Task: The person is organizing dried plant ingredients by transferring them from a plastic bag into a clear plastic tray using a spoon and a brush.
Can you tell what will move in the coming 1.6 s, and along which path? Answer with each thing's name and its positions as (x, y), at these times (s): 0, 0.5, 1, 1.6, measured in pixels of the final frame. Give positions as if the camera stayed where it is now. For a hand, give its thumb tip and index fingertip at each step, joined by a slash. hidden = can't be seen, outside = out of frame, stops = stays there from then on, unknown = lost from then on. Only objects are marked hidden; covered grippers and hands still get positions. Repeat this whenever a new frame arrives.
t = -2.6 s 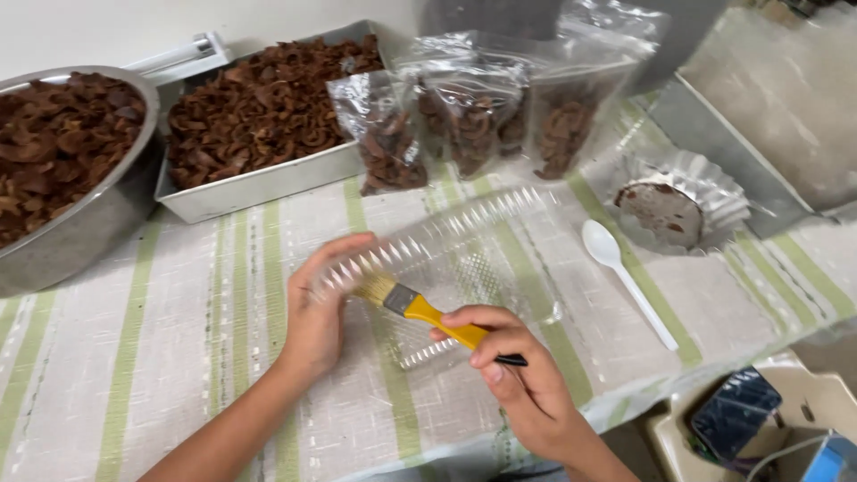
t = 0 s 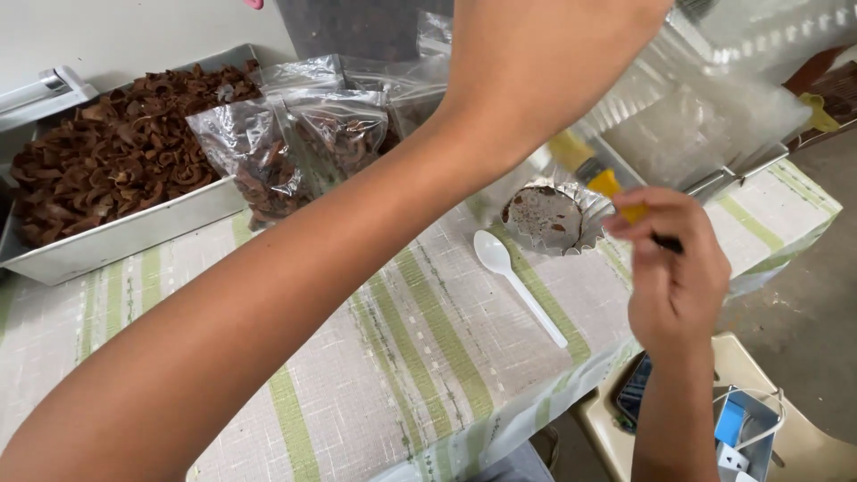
yellow-handled brush: (609, 187) (596, 258) (831, 240) (678, 246)
clear plastic clamshell tray: hidden (667, 64) (483, 178) (363, 252)
right hand: (667, 245)/(642, 253) (664, 322)/(647, 331) (834, 372)/(819, 319) (627, 290)/(634, 263)

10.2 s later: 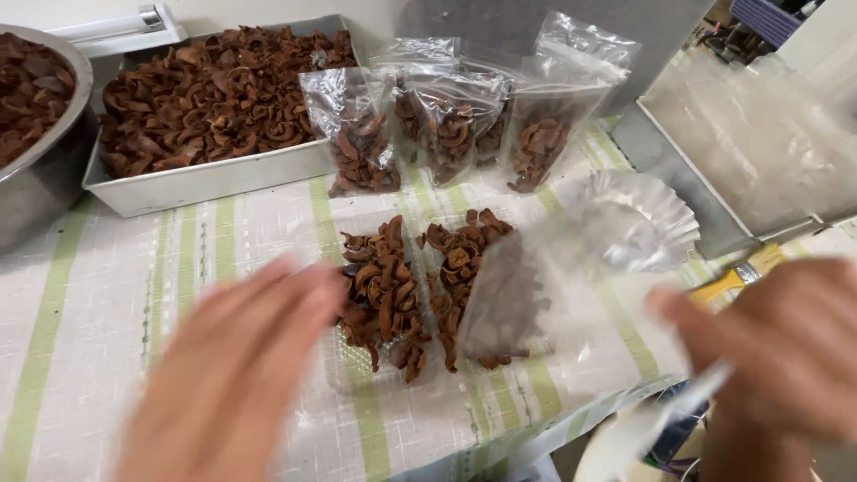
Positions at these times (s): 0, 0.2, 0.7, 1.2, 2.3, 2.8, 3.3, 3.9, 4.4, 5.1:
white plastic spoon: (663, 418) (777, 348) (608, 290) (451, 256) (461, 215) (452, 216) (433, 232) (446, 204) (440, 197) (428, 218)
small clear plastic bag: (549, 288) (519, 368) (441, 277) (416, 257) (400, 253) (289, 249) (302, 257) (315, 262) stops
left hand: (297, 383)/(315, 289) outside/(473, 230) (445, 345)/(453, 205) (416, 284)/(409, 197) (404, 279)/(393, 203) (306, 283)/(295, 215) (312, 293)/(316, 243) (324, 301)/(306, 238) stops
right hand: (695, 332)/(672, 290) (569, 426)/(624, 426) (684, 244)/(678, 222) (468, 267)/(474, 248) (509, 203)/(493, 194) (477, 208)/(463, 209) (446, 234)/(435, 236) (485, 169)/(467, 185) (487, 171)/(470, 180) (464, 193)/(447, 199)

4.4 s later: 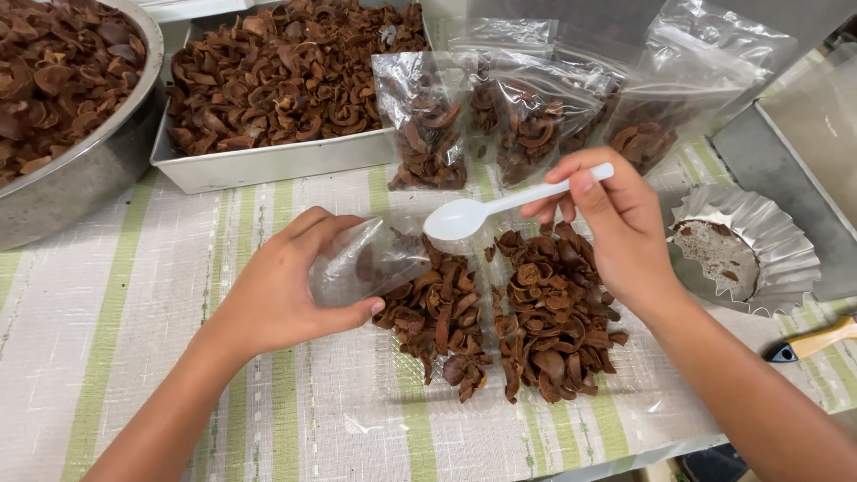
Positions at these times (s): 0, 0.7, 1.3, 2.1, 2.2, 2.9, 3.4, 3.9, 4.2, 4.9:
white plastic spoon: (516, 201) (492, 217) (527, 210) (506, 194) (513, 191) (501, 238) (524, 197) (500, 206) (528, 224) (520, 191)
small clear plastic bag: (368, 262) (371, 258) (369, 258) (364, 237) (370, 241) (372, 245) stops
right hand: (577, 177)/(552, 184) (536, 194)/(516, 199) (569, 187)/(544, 195) (569, 168)/(543, 172) (582, 160)/(555, 165) (545, 196)/(521, 214) (585, 155)/(555, 169) (574, 193)/(538, 196) (584, 200)/(550, 206) (588, 163)/(559, 171)

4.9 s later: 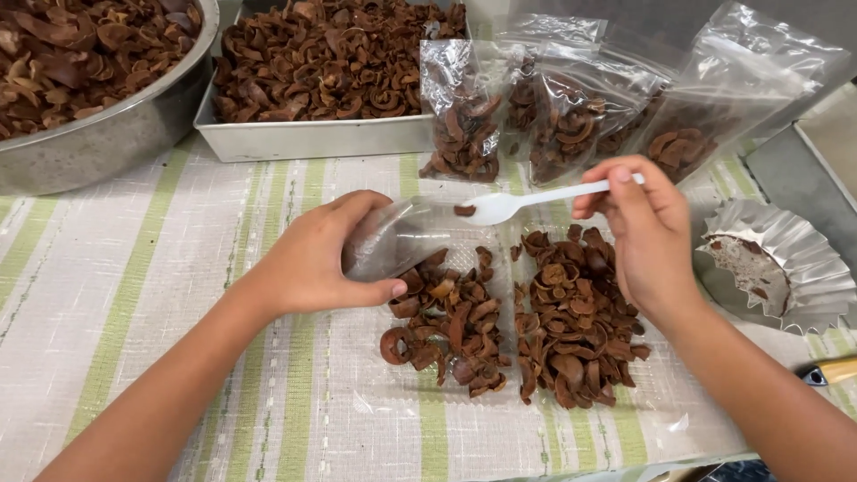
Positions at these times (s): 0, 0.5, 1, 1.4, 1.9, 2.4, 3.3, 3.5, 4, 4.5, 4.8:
white plastic spoon: (546, 197) (519, 227) (531, 204) (513, 207) (486, 233) (487, 231) (526, 202) (532, 191) (512, 235) (474, 239) (473, 255)
left hand: (401, 292)/(394, 219) (398, 289)/(395, 222) (400, 293)/(396, 225) (401, 286)/(392, 215) (395, 274)/(397, 218) (402, 285)/(400, 221) (405, 285)/(398, 216) (407, 281)/(395, 201) (398, 267)/(392, 219) (399, 284)/(399, 223) (397, 277)/(396, 220)
right hand: (619, 174)/(587, 180) (577, 197)/(544, 207) (591, 181)/(566, 185) (581, 205)/(552, 202) (532, 240)/(509, 228) (544, 215)/(519, 216) (589, 182)/(564, 185) (596, 196)/(573, 186) (561, 232)/(543, 222) (531, 235)/(513, 223) (524, 244)/(502, 238)

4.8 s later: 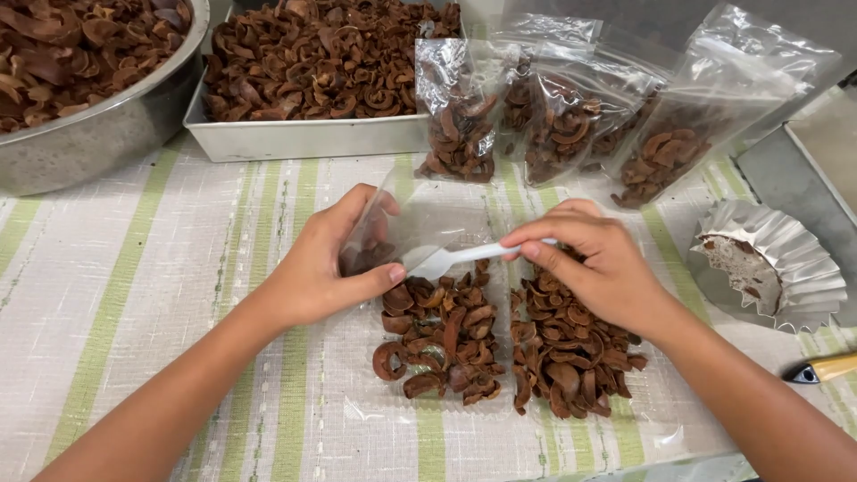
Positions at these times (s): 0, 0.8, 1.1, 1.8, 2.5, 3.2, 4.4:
clear plastic clamshell tray: (506, 329) (506, 329) (506, 329) (506, 329) (492, 330) (457, 341) (475, 308)
white plastic spoon: (475, 253) (539, 185) (533, 196) (561, 185) (667, 318) (506, 199) (638, 258)
small clear plastic bag: (388, 230) (395, 230) (396, 235) (393, 229) (365, 231) (367, 235) (365, 227)
left hand: (399, 276)/(398, 219) (409, 275)/(393, 210) (413, 281)/(392, 197) (403, 269)/(393, 211) (384, 251)/(376, 234) (368, 252)/(377, 225) (375, 242)/(365, 213)
right hand: (526, 242)/(504, 236) (600, 184)/(579, 175) (597, 193)/(575, 186) (627, 181)/(615, 166) (635, 327)/(675, 345) (502, 207)/(527, 209) (668, 164)/(650, 193)

